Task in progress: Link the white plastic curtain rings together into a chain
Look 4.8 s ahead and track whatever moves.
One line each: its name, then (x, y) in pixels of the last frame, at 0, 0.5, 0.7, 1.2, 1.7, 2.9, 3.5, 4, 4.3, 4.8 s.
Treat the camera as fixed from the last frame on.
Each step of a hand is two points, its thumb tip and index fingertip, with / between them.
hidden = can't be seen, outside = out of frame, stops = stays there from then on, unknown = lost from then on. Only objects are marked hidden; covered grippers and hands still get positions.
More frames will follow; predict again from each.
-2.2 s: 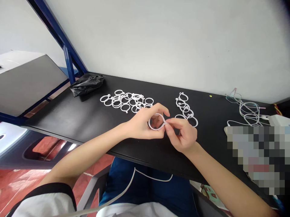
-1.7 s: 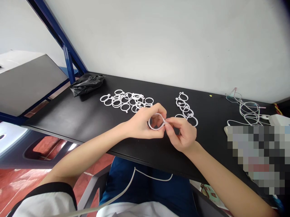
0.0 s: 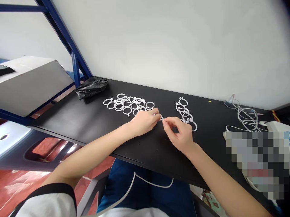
white plastic curtain ring: (184, 102) (184, 102) (184, 102) (184, 102) (185, 103) (189, 103) (165, 115) (166, 117) (166, 117) (164, 115)
left hand: (156, 118)/(157, 121) (154, 116)/(158, 117) (155, 115)/(158, 114) (156, 114)/(158, 113) (156, 115)/(159, 115) (162, 117)/(162, 113) (165, 120)/(164, 115) (167, 124)/(167, 114) (166, 122)/(167, 117) (165, 121)/(170, 111)
right hand: (165, 123)/(163, 125) (173, 114)/(172, 114) (180, 109)/(181, 104) (177, 113)/(176, 112) (179, 109)/(181, 108) (187, 107)/(187, 107) (163, 123)/(164, 124) (164, 124)/(165, 128) (164, 124)/(165, 127) (168, 123)/(174, 127)

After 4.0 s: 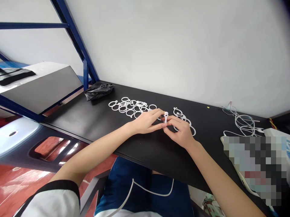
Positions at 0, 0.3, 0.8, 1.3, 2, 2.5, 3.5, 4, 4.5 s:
left hand: (166, 125)/(167, 116) (165, 124)/(167, 119) (165, 123)/(169, 113) (165, 122)/(171, 112) (164, 122)/(174, 111) (164, 120)/(173, 109) (165, 123)/(169, 113) stops
right hand: (164, 125)/(165, 129) (164, 125)/(164, 128) (168, 124)/(173, 128) (172, 120)/(172, 116) (171, 120)/(170, 120) (172, 120)/(170, 118) (171, 120)/(169, 119) (169, 120)/(167, 119) (170, 120)/(167, 118)

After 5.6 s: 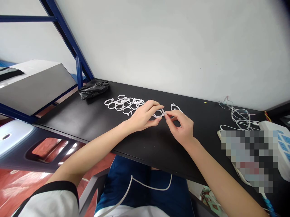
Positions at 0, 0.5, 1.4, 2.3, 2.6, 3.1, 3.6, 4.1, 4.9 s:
left hand: (161, 118)/(164, 108) (163, 120)/(165, 105) (162, 118)/(160, 110) (162, 118)/(160, 110) (162, 118)/(160, 110) (162, 119)/(160, 112) (161, 119)/(159, 112) (161, 119)/(160, 112) (160, 115)/(159, 108)

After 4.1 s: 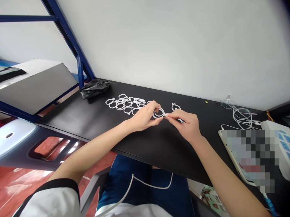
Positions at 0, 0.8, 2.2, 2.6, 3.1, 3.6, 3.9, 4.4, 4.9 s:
white plastic curtain ring: hidden hidden hidden hidden (183, 115) (186, 114) (175, 116) (167, 122) (166, 123)
white plastic curtain ring: hidden (177, 108) (177, 112) (176, 115) (184, 108) (191, 107) (181, 109) (172, 115) (170, 116)
left hand: (162, 118)/(161, 112) (161, 115)/(160, 107) (159, 115)/(159, 111) (159, 115)/(159, 111) (159, 115)/(160, 112) (159, 116)/(159, 112) (163, 119)/(167, 110) (167, 124)/(166, 117) (166, 125)/(168, 119)
right hand: (168, 117)/(167, 119) (171, 113)/(169, 111) (176, 111)/(173, 112) (170, 117)/(172, 112) (184, 105)/(182, 106) (190, 103)/(188, 103) (180, 102)/(176, 106) (170, 105)/(163, 111) (169, 106)/(161, 113)

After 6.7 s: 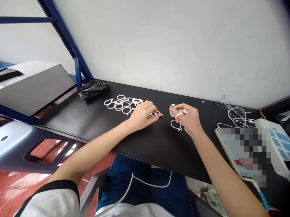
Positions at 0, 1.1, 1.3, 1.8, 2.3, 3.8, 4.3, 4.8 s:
white plastic curtain ring: (178, 112) (162, 113) (162, 115) (162, 115) (160, 113) (154, 114) stops
left hand: (161, 114)/(155, 115) (164, 121)/(163, 113) (164, 122)/(163, 115) (162, 121)/(169, 110) (163, 118)/(167, 111) (161, 118)/(158, 114) (160, 119)/(156, 116) (159, 120)/(157, 117)
right hand: (171, 109)/(174, 111) (163, 116)/(158, 121) (164, 118)/(163, 119) (166, 117)/(166, 113) (168, 112)/(167, 111) (163, 120)/(165, 125) (161, 120)/(164, 125) (160, 121)/(163, 127)

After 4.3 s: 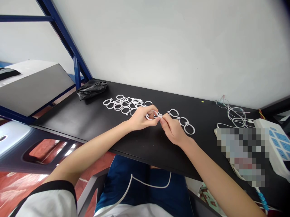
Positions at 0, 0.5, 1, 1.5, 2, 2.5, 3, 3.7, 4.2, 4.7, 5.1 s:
white plastic curtain ring: (153, 115) (152, 116) (153, 116) (150, 108) hidden hidden hidden hidden hidden hidden hidden
white plastic curtain ring: (174, 113) (174, 113) (174, 113) (174, 113) (172, 116) (172, 115) (170, 115) (163, 116) (161, 118) stops
left hand: (159, 118)/(156, 116) (159, 120)/(156, 117) (159, 120)/(156, 117) (157, 109)/(154, 106) (153, 114)/(149, 109) (152, 111)/(150, 106) (155, 113)/(154, 110) (161, 122)/(161, 115) (163, 123)/(161, 116) (164, 123)/(163, 115) (164, 124)/(161, 118)
right hand: (161, 120)/(163, 125) (160, 121)/(163, 127) (160, 121)/(164, 127) (174, 111)/(172, 105) (169, 117)/(166, 108) (170, 115)/(165, 110) (166, 114)/(165, 112) (162, 117)/(161, 117) (162, 117)/(162, 115) (164, 114)/(166, 113) (163, 114)/(167, 112)

